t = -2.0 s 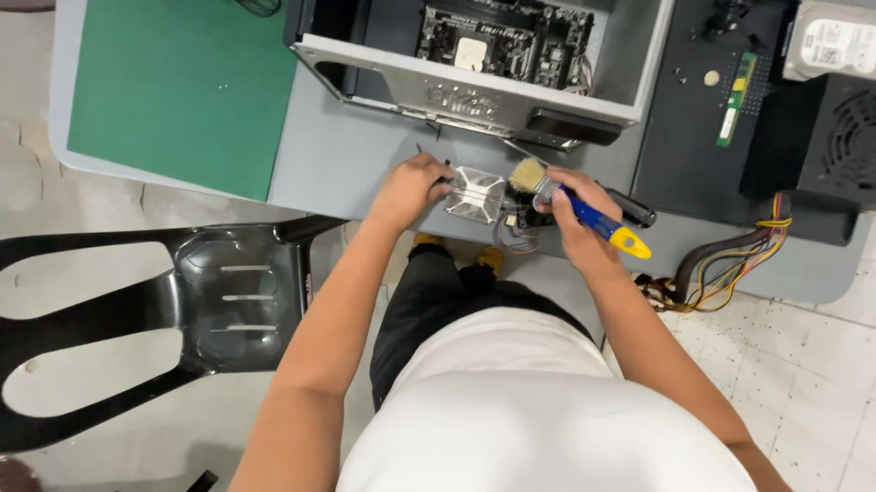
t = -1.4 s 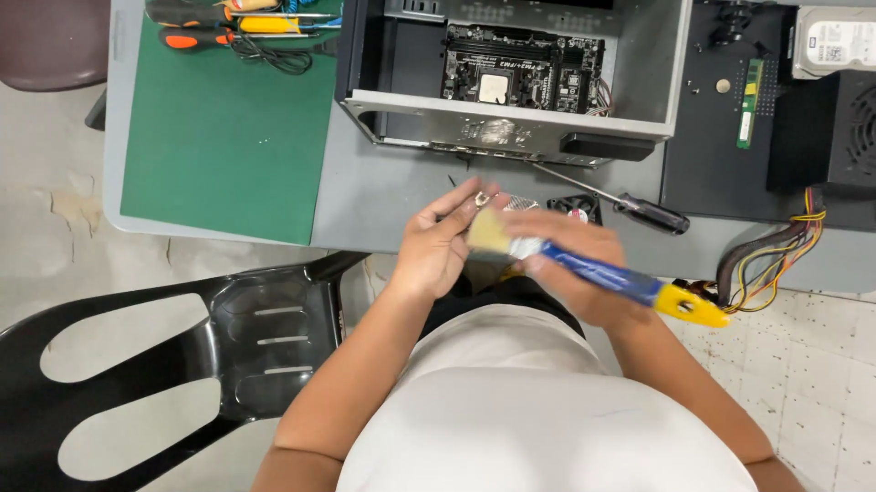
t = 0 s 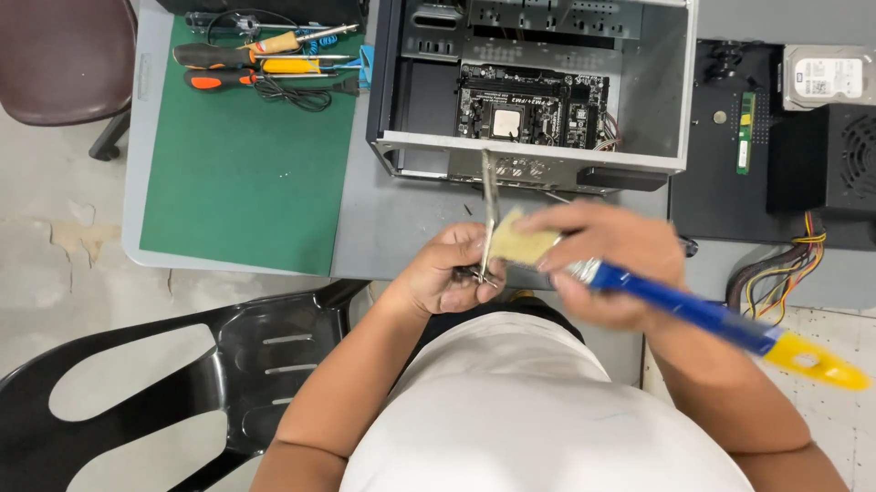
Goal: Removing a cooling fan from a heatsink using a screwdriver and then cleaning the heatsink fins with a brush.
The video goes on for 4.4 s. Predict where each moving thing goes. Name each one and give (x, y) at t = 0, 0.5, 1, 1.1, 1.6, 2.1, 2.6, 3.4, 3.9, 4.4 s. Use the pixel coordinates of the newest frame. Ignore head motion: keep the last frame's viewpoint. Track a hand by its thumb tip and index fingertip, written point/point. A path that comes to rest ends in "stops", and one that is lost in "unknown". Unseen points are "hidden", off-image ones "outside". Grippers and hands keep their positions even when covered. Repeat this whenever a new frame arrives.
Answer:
paintbrush with blue and yellow handle: (664, 297) (679, 317) (694, 305) (680, 286) (669, 262) (638, 261) (598, 278) (624, 237) (693, 238) (780, 301)
metal heatsink retention clip: (490, 219) (511, 215) (519, 239) (523, 238) (391, 216) (307, 202) stops
finned aluminium heatsink: (529, 242) (529, 242) (529, 242) (529, 242) (529, 242) (529, 242) (549, 238) (519, 219) (547, 219) (618, 200)
left hand: (487, 246)/(499, 261) (499, 249)/(499, 276) (510, 259)/(502, 289) (513, 257)/(503, 289) (341, 216)/(337, 226) (438, 234)/(437, 216) (532, 271)/(541, 214) (521, 250)/(519, 184) (540, 219)/(520, 178) (556, 202)/(601, 147)
right hand: (553, 261)/(544, 259) (544, 251)/(555, 251) (547, 234)/(561, 227) (556, 211)/(566, 206) (598, 219)/(602, 212) (580, 236)/(585, 227) (561, 254)/(555, 240) (585, 211)/(567, 196) (585, 200)/(584, 183) (614, 261)/(617, 245)

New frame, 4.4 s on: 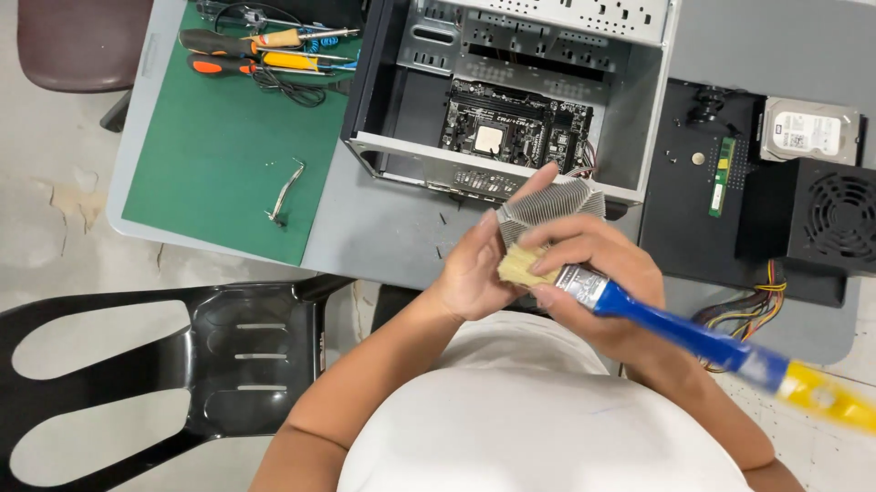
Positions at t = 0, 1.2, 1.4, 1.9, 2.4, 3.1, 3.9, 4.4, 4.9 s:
paintbrush with blue and yellow handle: (677, 331) (648, 280) (698, 249) (664, 277) (723, 229) (718, 252) (666, 291) (704, 256) (682, 291)
finned aluminium heatsink: (550, 219) (498, 217) (510, 225) (512, 221) (515, 222) (516, 215) (515, 196) (510, 201) (506, 187)
left hand: (495, 214)/(550, 168) (440, 195)/(505, 159) (457, 193)/(514, 164) (461, 193)/(545, 193) (463, 189)/(537, 173) (465, 187)/(538, 171) (458, 175)/(534, 151) (463, 176)/(529, 153) (451, 168)/(528, 152)
right hand: (537, 276)/(542, 260) (606, 263)/(640, 260) (641, 229)/(687, 238) (619, 260)/(656, 255) (675, 209)/(724, 220) (659, 224)/(701, 232) (614, 279)/(644, 280) (651, 239)/(690, 245) (625, 272)/(652, 278)

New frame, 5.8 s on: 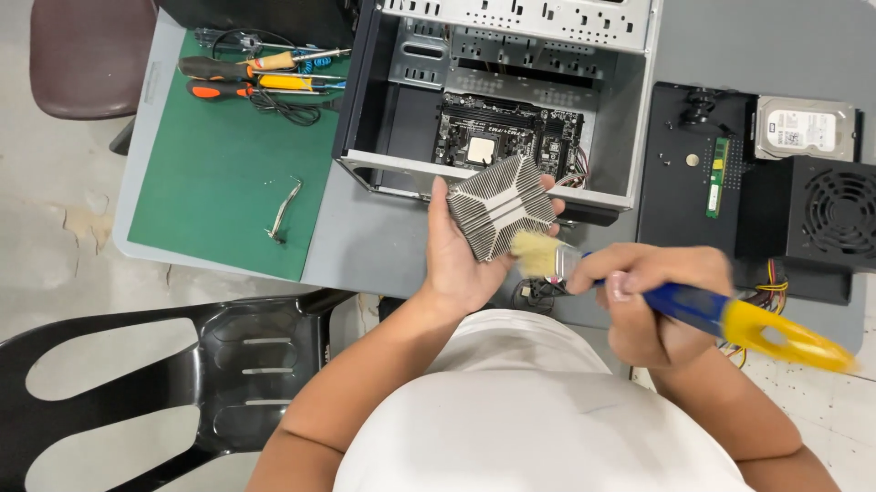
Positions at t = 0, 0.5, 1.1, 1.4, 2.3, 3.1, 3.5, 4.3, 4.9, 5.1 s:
paintbrush with blue and yellow handle: (677, 301) (696, 317) (635, 331) (596, 355) (625, 362) (667, 313) (656, 340) (673, 357) (730, 307) (713, 300)
finned aluminium heatsink: (502, 208) (506, 212) (494, 209) (496, 207) (496, 206) (509, 213) (528, 236) (531, 252) (551, 250) (543, 256)
left hand: (445, 174)/(536, 170) (449, 178)/(538, 173) (431, 176)/(509, 167) (435, 174)/(509, 162) (428, 179)/(508, 163) (438, 182)/(520, 153) (473, 188)/(557, 177) (501, 215)/(559, 199) (521, 282)/(573, 204) (506, 260)/(555, 215)
right hand: (618, 278)/(632, 286) (632, 295)/(641, 300) (546, 274)/(541, 279) (523, 296)/(527, 291) (531, 313)/(530, 315) (586, 265)/(567, 227) (544, 270)/(535, 261) (564, 258)/(557, 259) (588, 250)/(594, 253) (574, 268)/(572, 268)

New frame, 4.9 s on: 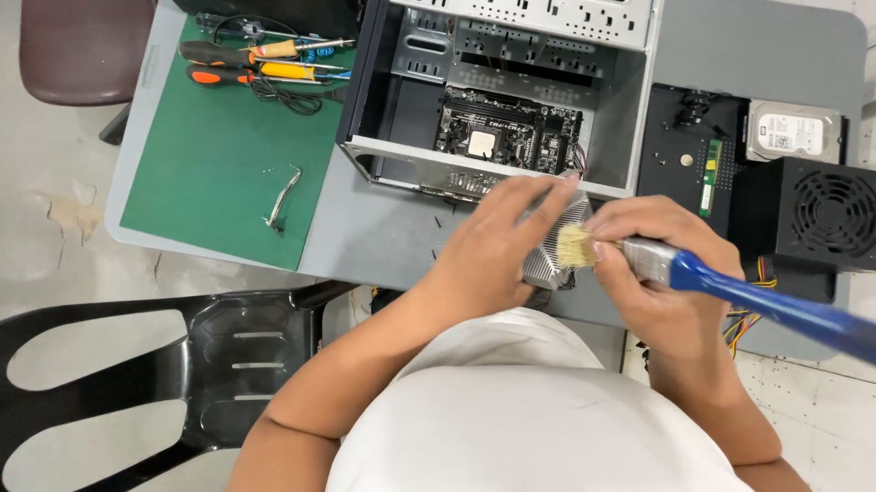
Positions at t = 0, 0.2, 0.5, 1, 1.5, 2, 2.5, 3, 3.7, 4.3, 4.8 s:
paintbrush with blue and yellow handle: (732, 288) (715, 284) (663, 274) (701, 269) (702, 291) (715, 222) (669, 213) (692, 268) (643, 348) (666, 305) (645, 270)
finned aluminium heatsink: (554, 239) (545, 246) (536, 250) (526, 247) (531, 248) (520, 254) (476, 183) (491, 192) (490, 198) stops
left hand: (523, 272)/(577, 193) (509, 250)/(559, 205) (523, 226)/(548, 207) (519, 231)/(543, 214) (529, 235)/(577, 216) (483, 252)/(558, 210) (444, 172)/(451, 108) (430, 150)/(511, 123) (435, 152)/(514, 137) (433, 170)/(503, 144) (435, 176)/(499, 142)
right hand: (594, 235)/(600, 238) (578, 254)/(577, 255) (560, 248)/(555, 253) (556, 251)/(563, 228) (568, 240)/(577, 232) (552, 218)/(549, 220) (609, 198)/(541, 207) (543, 230)/(550, 216) (537, 262)/(523, 254) (518, 261)/(514, 255) (522, 251)/(520, 248)

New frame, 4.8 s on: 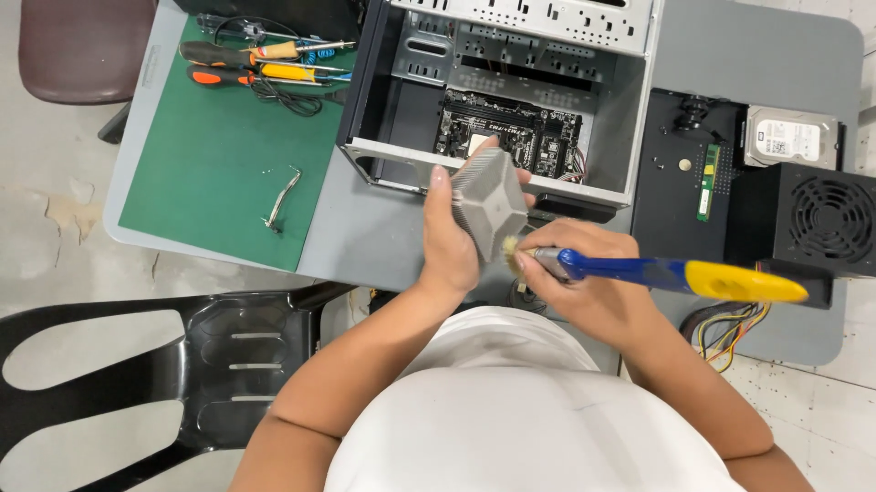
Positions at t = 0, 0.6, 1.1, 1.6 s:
paintbrush with blue and yellow handle: (643, 271) (638, 272) (660, 307) (639, 334)
finned aluminium heatsink: (490, 204) (484, 199) (469, 190) (484, 195)
left hand: (434, 174)/(499, 141) (428, 171)/(491, 134) (408, 168)/(474, 142) (418, 170)/(482, 147)
right hand: (520, 250)/(518, 247) (508, 252)/(505, 250) (532, 234)/(534, 223) (517, 237)/(518, 235)

